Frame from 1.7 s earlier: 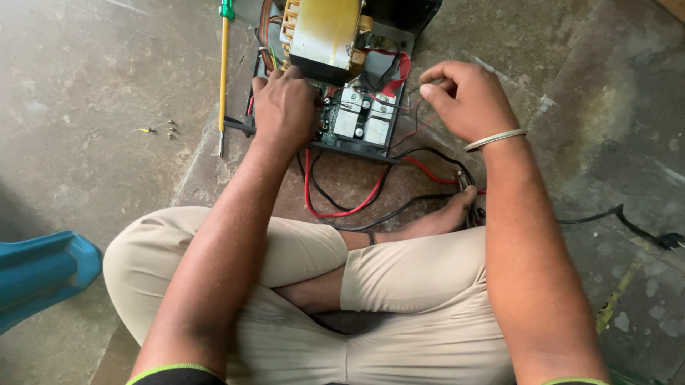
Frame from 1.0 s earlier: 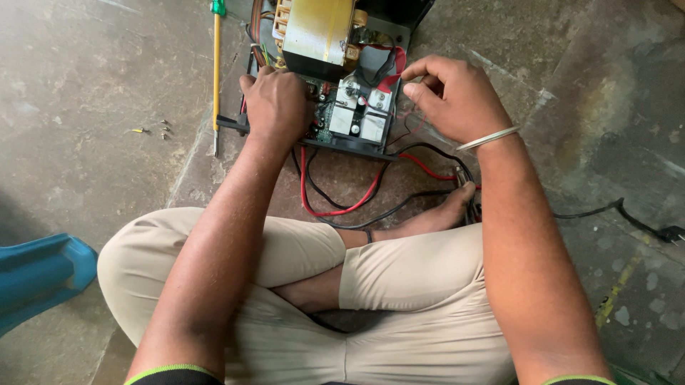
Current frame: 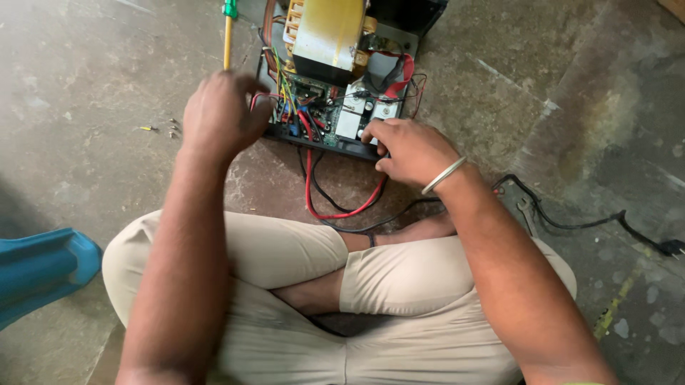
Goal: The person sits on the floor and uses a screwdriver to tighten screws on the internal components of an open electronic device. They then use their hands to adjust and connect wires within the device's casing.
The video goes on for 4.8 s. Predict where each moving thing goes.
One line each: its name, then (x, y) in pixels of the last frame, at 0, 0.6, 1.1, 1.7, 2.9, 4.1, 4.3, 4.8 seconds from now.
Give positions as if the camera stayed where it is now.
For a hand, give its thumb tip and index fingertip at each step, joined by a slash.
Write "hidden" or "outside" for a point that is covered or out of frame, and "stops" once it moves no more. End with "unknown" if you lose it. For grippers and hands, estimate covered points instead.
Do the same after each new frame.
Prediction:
open black inverter with yellow transformer: (336, 62) (346, 73) (354, 75) stops
thin black wire with connector: (380, 98) (380, 98) (380, 98) (407, 106) (368, 106) (390, 107) (390, 107) (358, 131)
yellow and green wire bundle: (284, 86) (284, 86) (284, 86) (281, 106) (290, 112) (326, 118) (318, 117) (311, 105)
left hand: (275, 104)/(267, 95) (291, 156)/(283, 148) (266, 98)/(258, 99) (279, 82)/(274, 78) (282, 84)/(277, 69) (286, 110)/(283, 99) (296, 112)/(291, 100) (333, 140)/(336, 137)
right hand: (378, 169)/(368, 140) (410, 173)/(403, 158) (453, 112)/(453, 95) (447, 103)/(452, 74) (404, 104)/(401, 94) (383, 180)/(386, 171) (375, 177)/(374, 169) (364, 138)/(364, 130)

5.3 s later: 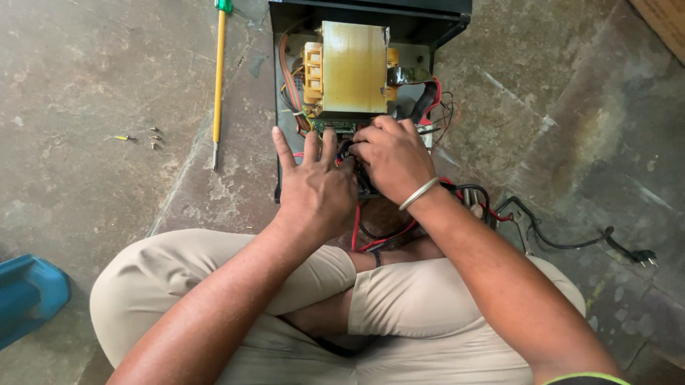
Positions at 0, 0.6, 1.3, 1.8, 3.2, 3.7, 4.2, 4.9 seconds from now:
bunch of long metal socket drivers: (459, 214) (459, 214) (459, 214) (459, 214) (459, 214) (453, 254) (503, 266) (513, 262)
yellow and green wire bundle: (307, 118) (307, 118) (307, 118) (307, 118) (293, 118) (293, 117) (281, 112) (292, 80)
left hand: (347, 183)/(341, 170) (327, 184)/(337, 160) (294, 175)/(300, 168) (294, 187)/(295, 166) (308, 139)/(289, 133) (301, 125)/(283, 117) (277, 113)/(257, 108) (254, 128)/(240, 112)
right hand: (364, 157)/(357, 153) (359, 155)/(359, 155) (357, 158)/(355, 153) (355, 162)/(351, 153) (494, 296)/(504, 292) (446, 268)/(459, 261) (486, 276)/(494, 276) (485, 268)/(507, 265)

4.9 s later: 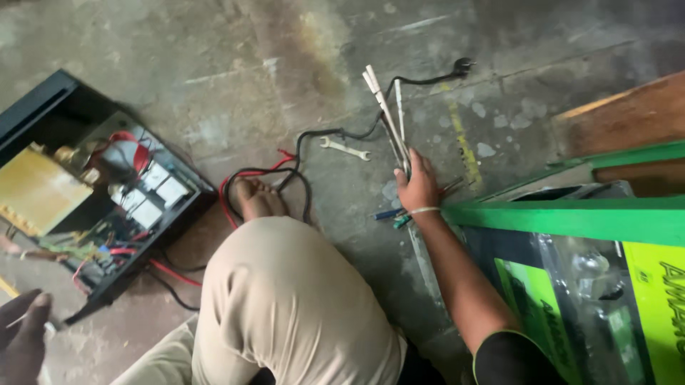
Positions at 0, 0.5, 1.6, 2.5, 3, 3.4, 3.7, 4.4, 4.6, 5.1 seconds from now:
bunch of long metal socket drivers: (400, 150) (357, 124) stops
thin black wire with connector: hidden hidden (54, 229) (88, 226) (83, 231) (90, 229) (95, 224) (98, 222) (96, 226) (100, 221)
left hand: (69, 296)/(59, 293) outside (6, 290)/(13, 302) (100, 237)/(91, 226) (96, 239)/(91, 227) (95, 241)/(94, 226) (98, 239)/(109, 230) (107, 233)/(114, 239) (103, 236)/(107, 226) (105, 231)/(105, 223)
right hand: (396, 173)/(411, 151) (311, 162)/(312, 137) (58, 229)/(51, 216) (97, 229)/(97, 219) (92, 236)/(86, 221) (119, 228)/(96, 219) (116, 223)/(106, 217) (129, 223)/(109, 216) (125, 227)/(101, 219) (133, 220)/(111, 213)

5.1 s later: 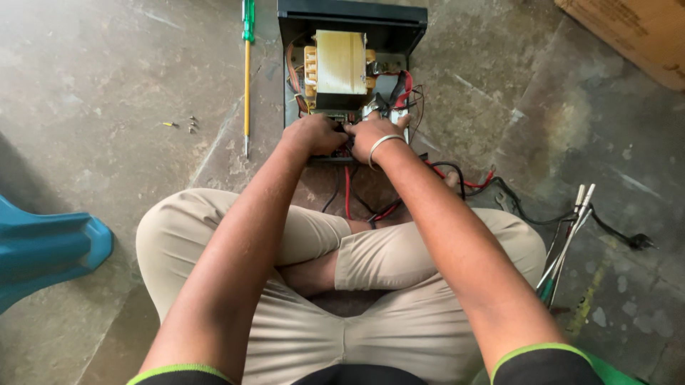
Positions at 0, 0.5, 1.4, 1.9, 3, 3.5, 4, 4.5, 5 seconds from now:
left hand: (348, 139)/(339, 131) (326, 140)/(321, 144) (341, 126)/(334, 141) (338, 120)/(331, 132) (341, 112)/(335, 140) (336, 115)/(331, 139) (330, 114)/(322, 125) (332, 116)/(330, 137) (327, 126)/(330, 139)
right hand: (362, 147)/(346, 129) (356, 132)/(355, 125) (349, 129)/(358, 128) (347, 121)/(359, 126) (344, 122)/(354, 122) (341, 125)/(350, 129) (341, 120)/(351, 126) (340, 122)/(350, 128) (351, 131)/(353, 126)

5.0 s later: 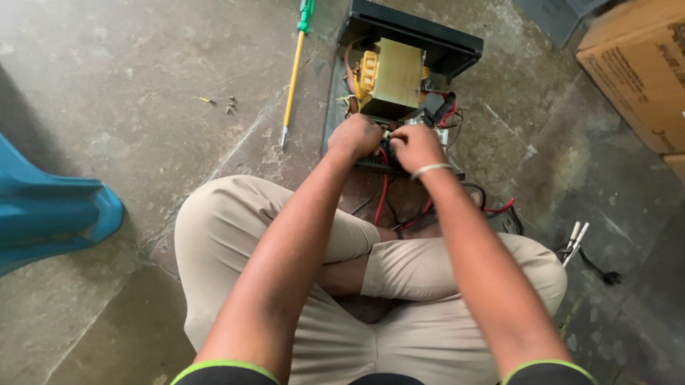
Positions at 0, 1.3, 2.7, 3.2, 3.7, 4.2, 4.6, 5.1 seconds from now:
thin black wire with connector: (389, 135) (389, 133) (389, 133) (378, 135) (380, 140) (374, 141) stops
left hand: (376, 132)/(374, 145) (355, 141)/(353, 135) (348, 149)/(358, 133) (356, 137)/(353, 137) (366, 147)/(368, 139) stops
right hand: (395, 142)/(396, 137) (399, 153)/(397, 146) (387, 157)/(378, 137) (387, 155)/(382, 130) (385, 160)/(384, 136) (383, 162)/(379, 141) (385, 158)/(377, 138) (387, 156)/(379, 140)

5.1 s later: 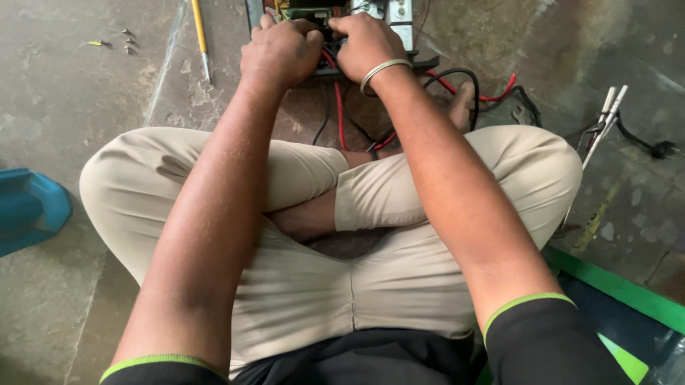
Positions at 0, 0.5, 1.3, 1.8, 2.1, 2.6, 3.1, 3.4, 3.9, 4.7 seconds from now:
left hand: (315, 35)/(312, 26) (325, 40)/(316, 27) (322, 31)/(306, 20) (319, 36)/(322, 24) (320, 35)/(322, 22) (325, 38)/(325, 23) (329, 40)/(324, 20) (324, 39)/(323, 22) (327, 38)/(326, 26) (324, 34)/(319, 24)
right hand: (347, 42)/(334, 21) (346, 26)/(344, 21) (355, 32)/(339, 21) (355, 39)/(339, 22) (356, 37)/(339, 20) (353, 38)/(339, 20) (355, 34)/(340, 21) (348, 31)/(345, 13) (335, 41)/(341, 33) (330, 37)/(344, 36)

